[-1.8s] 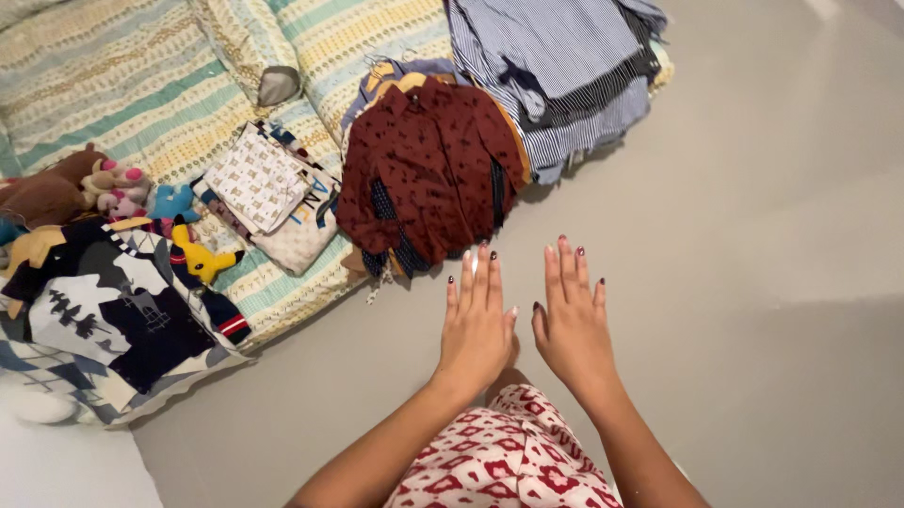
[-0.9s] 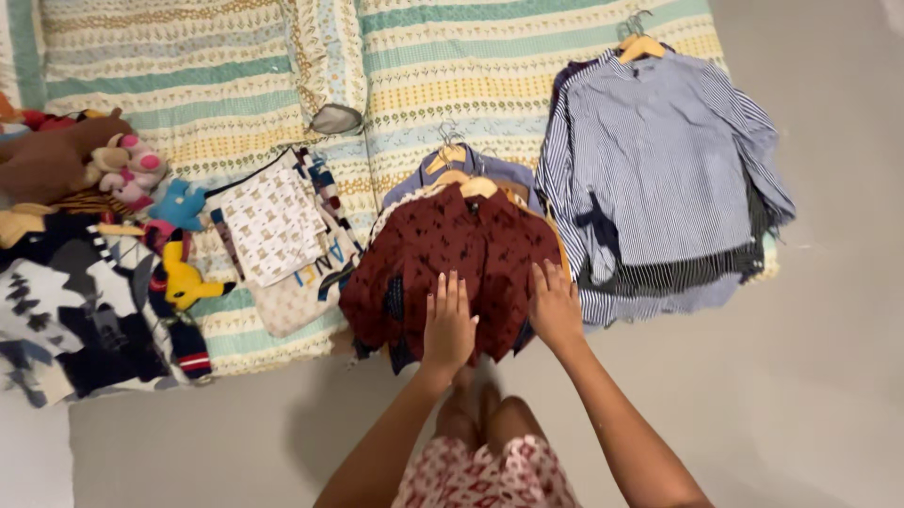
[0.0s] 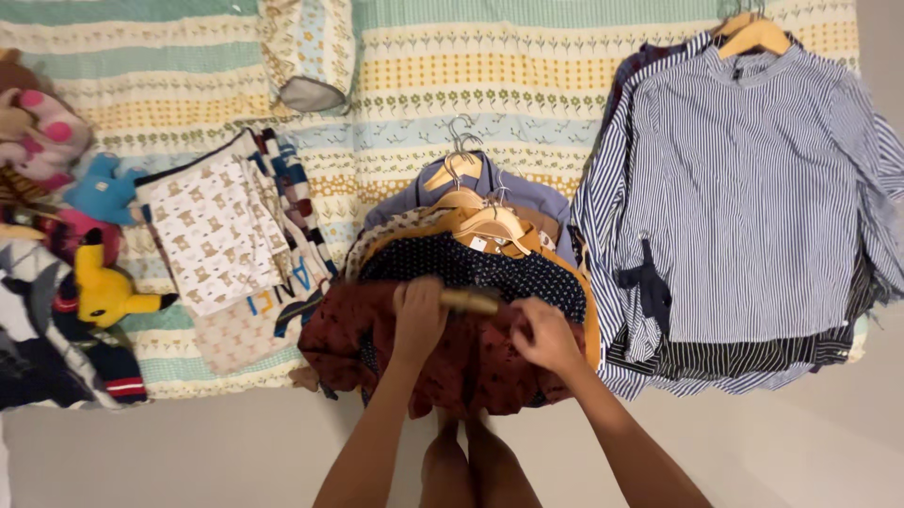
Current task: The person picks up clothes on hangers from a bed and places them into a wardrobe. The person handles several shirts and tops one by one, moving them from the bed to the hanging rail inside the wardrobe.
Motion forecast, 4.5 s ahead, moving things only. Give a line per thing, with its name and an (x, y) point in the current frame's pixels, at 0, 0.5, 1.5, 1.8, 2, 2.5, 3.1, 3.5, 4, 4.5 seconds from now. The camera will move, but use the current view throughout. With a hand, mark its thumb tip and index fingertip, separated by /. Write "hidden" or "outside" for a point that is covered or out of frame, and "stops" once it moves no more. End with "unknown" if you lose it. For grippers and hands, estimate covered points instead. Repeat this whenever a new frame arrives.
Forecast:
maroon patterned shirt on hanger: (459, 356) outside outside outside hidden hidden hidden hidden hidden hidden
left hand: (445, 302)/(440, 284) outside outside unknown
right hand: (518, 332)/(514, 307) outside outside outside unknown

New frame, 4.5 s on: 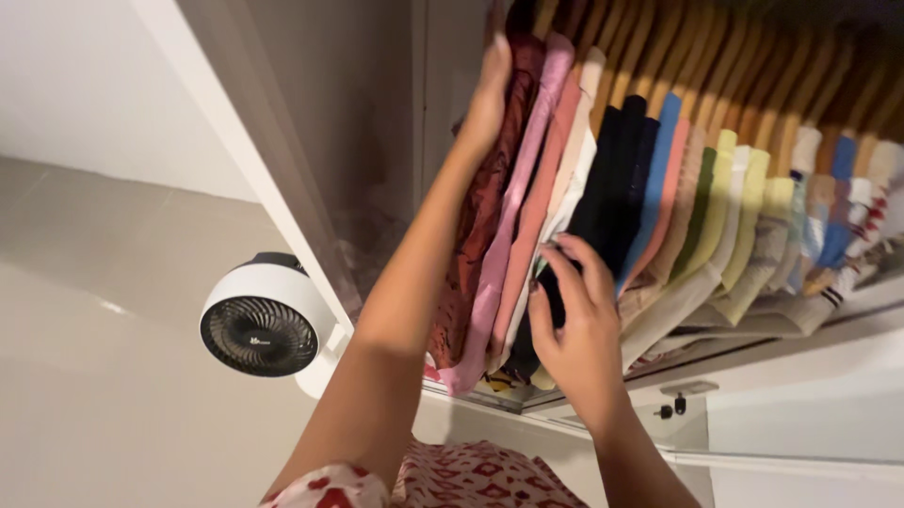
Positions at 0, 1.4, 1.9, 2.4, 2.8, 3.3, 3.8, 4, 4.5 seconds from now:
left hand: (494, 41)/(515, 32) outside outside outside outside outside unknown
right hand: (540, 288)/(546, 248) outside outside outside outside outside outside outside outside

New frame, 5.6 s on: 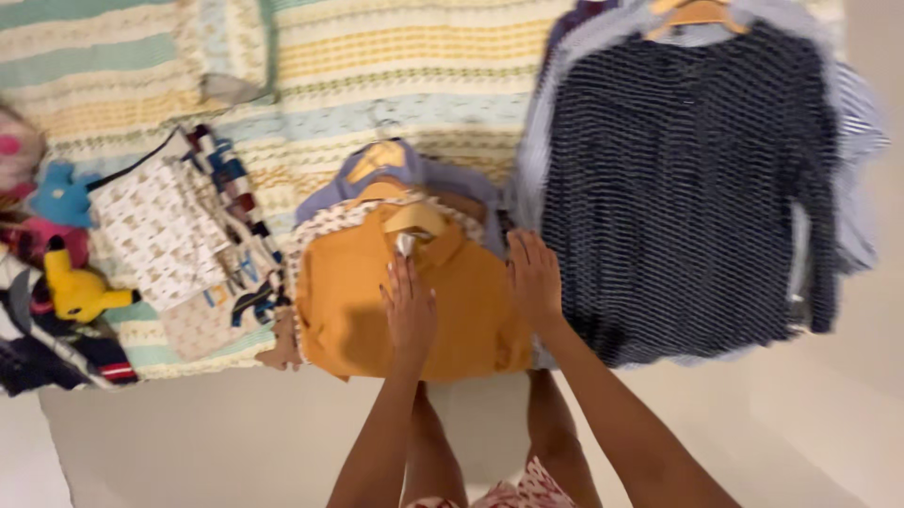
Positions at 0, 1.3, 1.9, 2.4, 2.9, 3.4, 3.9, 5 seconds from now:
mustard shirt on hanger: (417, 310) (423, 476) outside outside outside outside outside outside
left hand: (431, 286)/(409, 257) outside/(416, 504) outside outside outside outside outside outside
right hand: (511, 258)/(513, 231) outside outside outside outside outside outside outside

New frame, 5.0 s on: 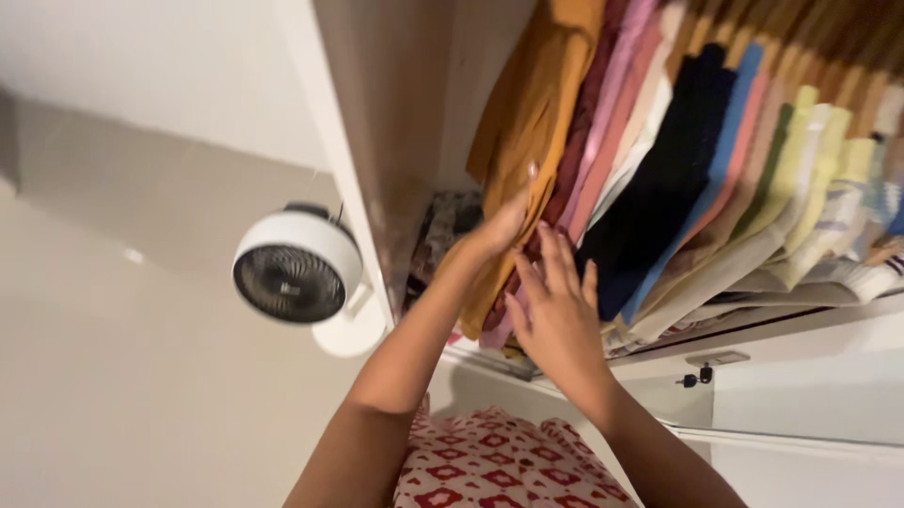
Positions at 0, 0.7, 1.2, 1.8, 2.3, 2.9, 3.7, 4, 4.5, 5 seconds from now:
left hand: (531, 165)/(547, 157) outside outside outside outside outside outside outside outside unknown
right hand: (511, 301)/(521, 250) outside outside outside outside outside outside outside outside unknown

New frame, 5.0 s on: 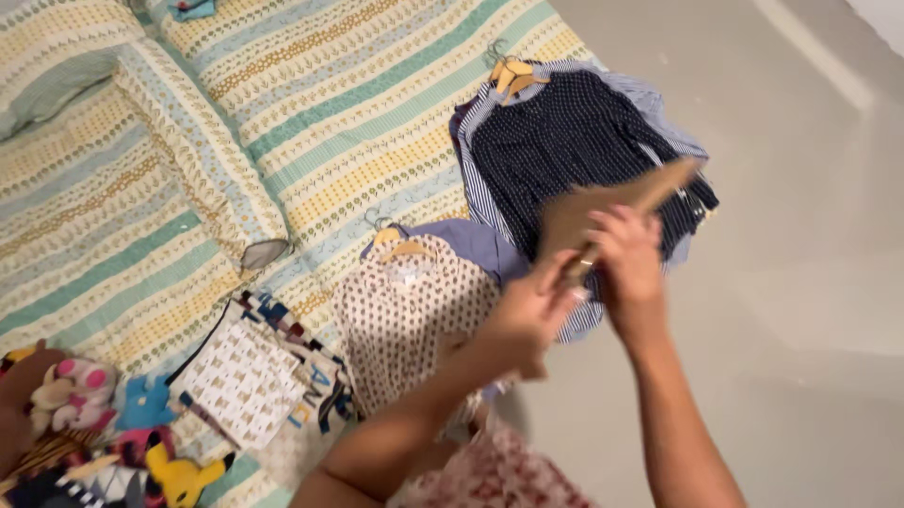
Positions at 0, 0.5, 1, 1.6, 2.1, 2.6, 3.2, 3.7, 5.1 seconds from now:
tan shirt on hanger: (586, 233) (506, 319) outside outside outside outside outside hidden hidden
left hand: (576, 299)/(573, 263) (621, 395)/(577, 303) outside outside unknown
right hand: (593, 250)/(591, 227) (565, 449)/(591, 404) outside outside unknown

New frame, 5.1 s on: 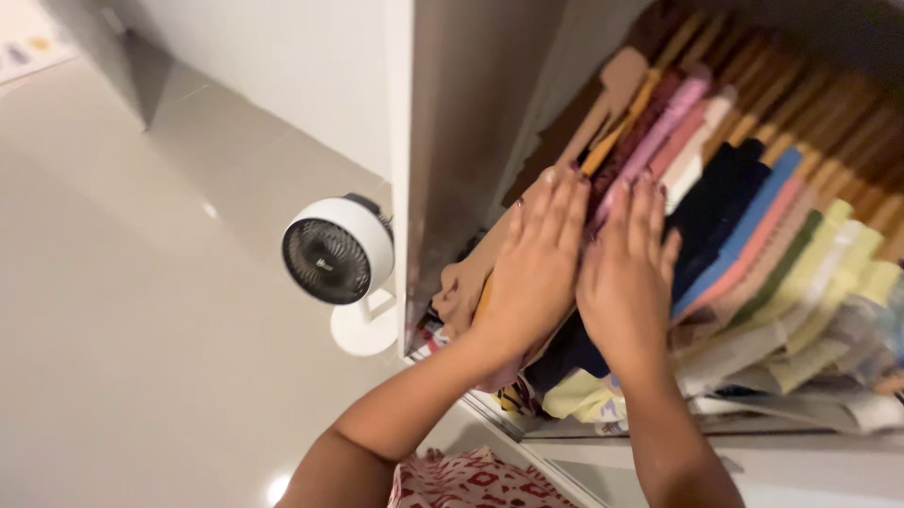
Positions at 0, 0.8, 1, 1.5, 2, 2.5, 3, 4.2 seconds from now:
left hand: (574, 248)/(575, 185) outside outside outside outside outside outside unknown
right hand: (595, 244)/(625, 186) outside/(116, 495) outside outside outside outside outside unknown

